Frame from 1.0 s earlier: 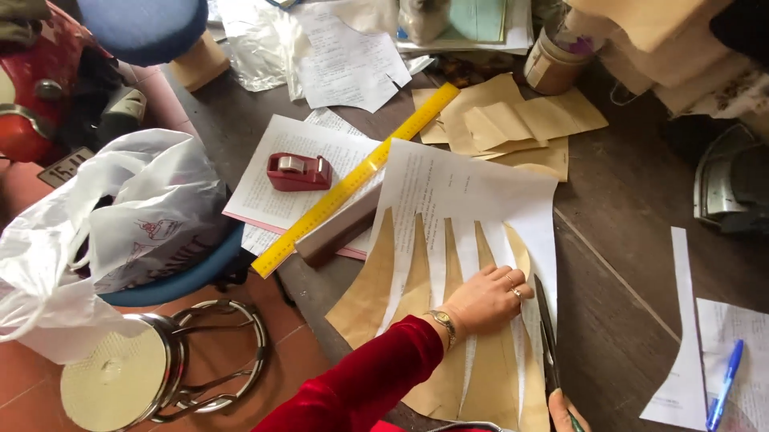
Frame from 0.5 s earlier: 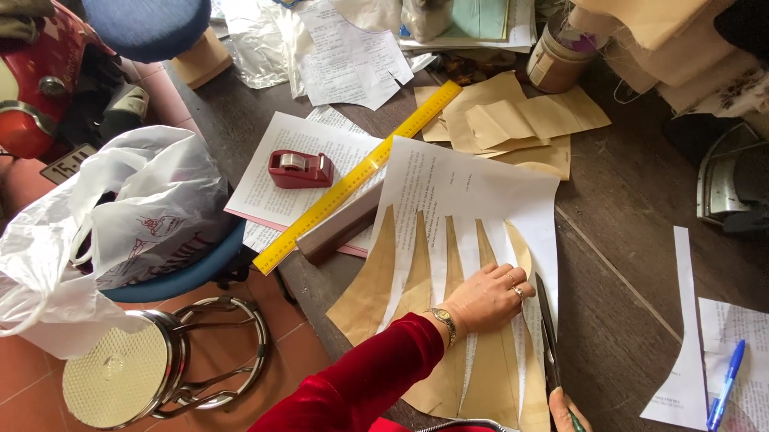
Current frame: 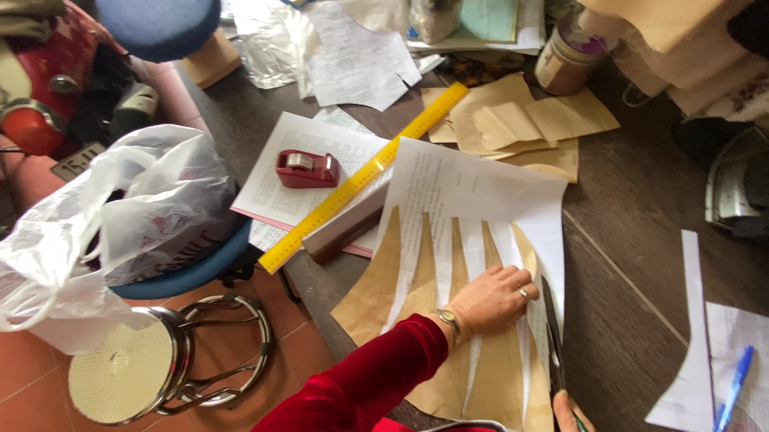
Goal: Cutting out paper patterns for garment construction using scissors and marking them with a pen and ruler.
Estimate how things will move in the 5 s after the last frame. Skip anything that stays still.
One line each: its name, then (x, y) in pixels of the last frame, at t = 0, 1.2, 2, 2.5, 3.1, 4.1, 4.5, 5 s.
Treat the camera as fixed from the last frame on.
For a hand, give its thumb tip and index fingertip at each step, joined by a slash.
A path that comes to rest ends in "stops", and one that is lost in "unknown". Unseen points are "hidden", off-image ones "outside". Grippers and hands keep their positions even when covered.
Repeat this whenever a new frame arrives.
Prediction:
green-handled scissors: (558, 366) (577, 375) (577, 365) (578, 347) (565, 320) (558, 300) (591, 341) (612, 318)
brown slashed pattern on white sheet: (459, 286) (452, 279) (451, 275) (450, 274) (453, 273) (458, 276) (487, 305) (481, 306)
left hand: (525, 305)/(531, 298) (521, 302)/(529, 298) (523, 284)/(523, 243) (520, 282)/(516, 239) (519, 281)/(516, 237) (521, 296)/(522, 249) (554, 344)/(564, 297) (550, 344)/(570, 302)
right hand: (561, 393)/(557, 394) (573, 376)/(547, 381) (567, 356)/(569, 387) (566, 331)/(551, 354) (556, 304)/(541, 305) (543, 276)/(528, 304) (587, 324)/(560, 339) (605, 298)/(588, 320)

